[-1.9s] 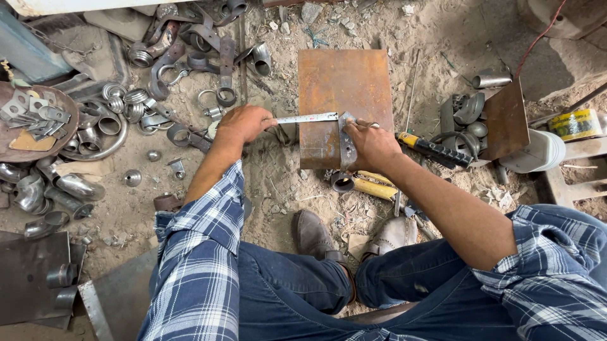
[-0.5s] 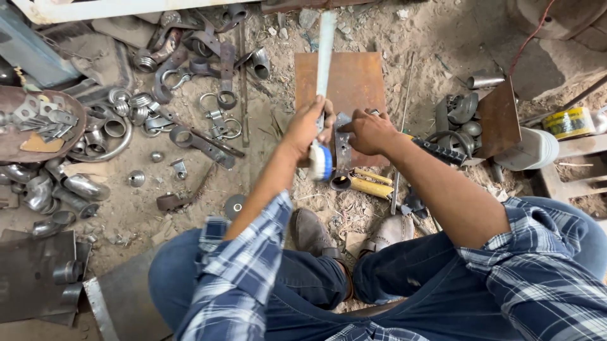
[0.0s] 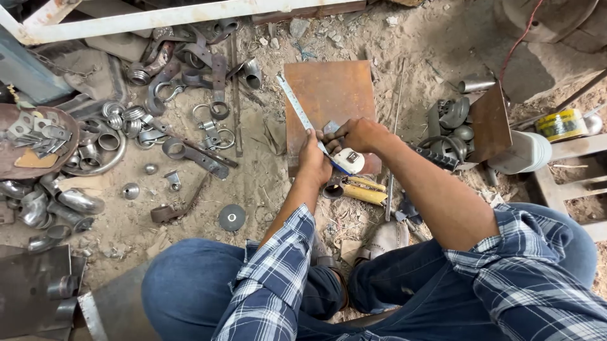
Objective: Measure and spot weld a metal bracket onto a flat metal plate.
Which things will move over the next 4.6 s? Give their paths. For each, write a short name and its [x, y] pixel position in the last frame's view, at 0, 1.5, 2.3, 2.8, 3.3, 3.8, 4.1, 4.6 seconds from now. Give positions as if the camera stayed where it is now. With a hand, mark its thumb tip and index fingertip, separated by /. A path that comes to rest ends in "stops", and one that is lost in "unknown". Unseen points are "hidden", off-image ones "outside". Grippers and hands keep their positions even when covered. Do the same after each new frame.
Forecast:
tape measure: [347, 161] [399, 118] [431, 119] stops
pointed metal hinge bracket: [332, 142] [334, 158] [332, 154] stops
left hand: [308, 129]/[321, 135] [328, 124]/[330, 119] [322, 123]/[328, 117] [321, 124]/[329, 118] [327, 122]/[327, 119] [327, 133]/[329, 126] [331, 137]/[323, 124] [331, 136]/[320, 120]
right hand: [341, 144]/[333, 137] [390, 119]/[392, 120] [422, 120]/[429, 116] stops

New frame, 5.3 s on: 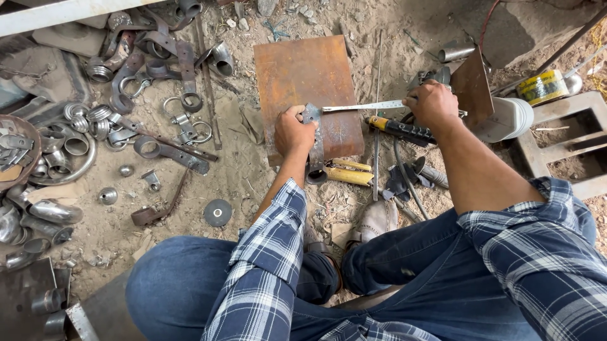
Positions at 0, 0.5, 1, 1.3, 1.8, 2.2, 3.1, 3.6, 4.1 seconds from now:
tape measure: [412, 102] [411, 103] [410, 103] [411, 104] [430, 91] hidden hidden hidden hidden
left hand: [315, 126]/[304, 111] [316, 126]/[304, 112] [315, 126]/[303, 111] [315, 126]/[304, 112] [315, 127]/[301, 111] [314, 125]/[308, 121] stops
right hand: [402, 104]/[410, 97] [402, 104]/[410, 98] [402, 105]/[410, 98] [402, 104]/[410, 97] [428, 87]/[428, 93] [494, 167]/[488, 177] [555, 303]/[545, 290] [506, 256]/[504, 244] [499, 180]/[502, 167]

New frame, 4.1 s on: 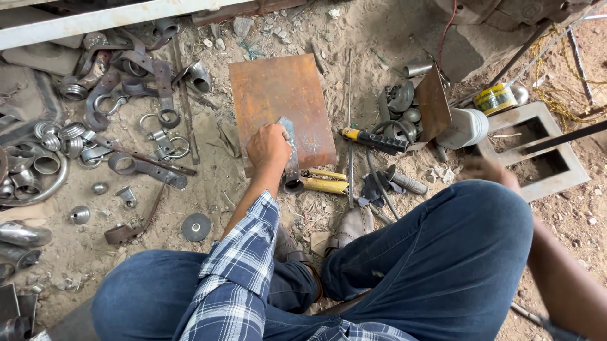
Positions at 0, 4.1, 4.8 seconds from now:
right hand: [465, 181]/[467, 169] outside [372, 136]/[364, 112]

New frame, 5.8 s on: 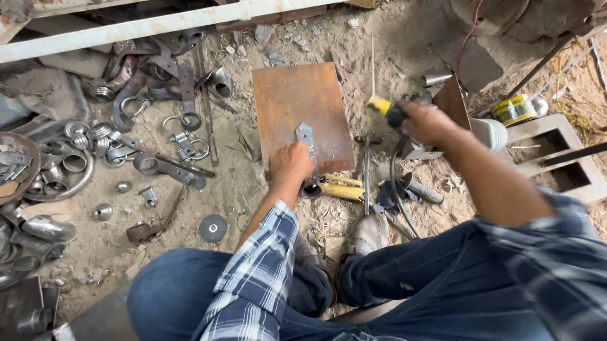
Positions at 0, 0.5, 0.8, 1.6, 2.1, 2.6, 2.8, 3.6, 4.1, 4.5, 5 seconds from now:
yellow and black welding electrode holder: [398, 116] [471, 124] [439, 155] [437, 161] stops
right hand: [409, 129]/[398, 106] [446, 151]/[465, 125] [425, 185]/[446, 157] [420, 191]/[438, 153] [422, 192]/[438, 149] [420, 190]/[438, 151] [420, 192]/[437, 151] [421, 191]/[443, 154] [421, 192]/[438, 151] [423, 192]/[441, 148] [421, 192]/[439, 146]

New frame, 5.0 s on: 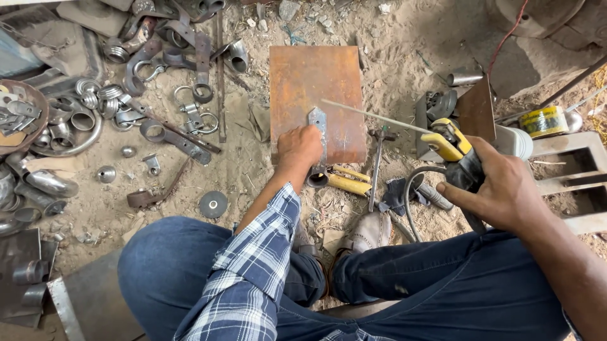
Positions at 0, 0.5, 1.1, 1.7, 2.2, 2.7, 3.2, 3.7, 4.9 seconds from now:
yellow and black welding electrode holder: [459, 161] [458, 167] [453, 161] [455, 162] [455, 163] [447, 162] [450, 164] [458, 156] [497, 141]
right hand: [436, 189]/[462, 144] [437, 191]/[462, 141] [435, 193]/[461, 147] [438, 193]/[460, 152] [439, 194]/[462, 154] [434, 192]/[455, 151] [434, 193]/[452, 157] [437, 185]/[464, 152] [458, 164]/[495, 115]

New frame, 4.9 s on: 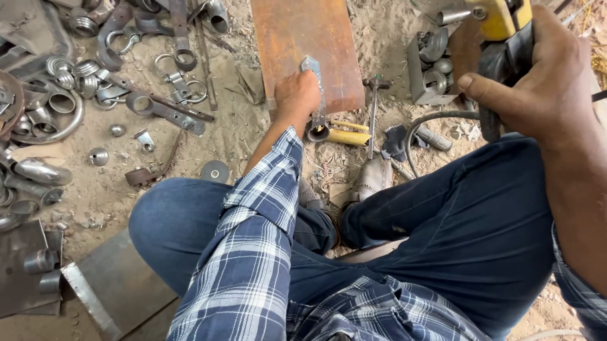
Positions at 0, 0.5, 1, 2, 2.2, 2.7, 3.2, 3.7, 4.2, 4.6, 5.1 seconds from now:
pointed metal hinge bracket: [316, 95] [315, 95] [320, 92] [321, 97] [319, 98] [318, 98] [320, 105] [313, 107] [315, 103] [321, 101] [321, 101]
yellow and black welding electrode holder: [506, 52] [530, 56] [490, 75] [464, 100] [464, 102] [463, 96] [491, 88] outside outside outside outside
left hand: [309, 87]/[309, 88] [307, 87]/[308, 88] [311, 91]/[311, 91] [311, 95]/[312, 98] [311, 95]/[312, 96] [309, 95]/[311, 97] [321, 103]/[317, 99] [310, 101]/[308, 94] [303, 105]/[298, 106] [313, 96]/[313, 98] [312, 96]/[313, 98]
right hand: [465, 84]/[503, 24] [481, 92]/[521, 22] [461, 112]/[491, 74] [437, 131]/[468, 93] [438, 135]/[466, 95] [438, 127]/[469, 81] [479, 116]/[503, 64] [470, 44]/[476, 13] [459, 35]/outside [499, 41]/[524, 9] [491, 18]/outside

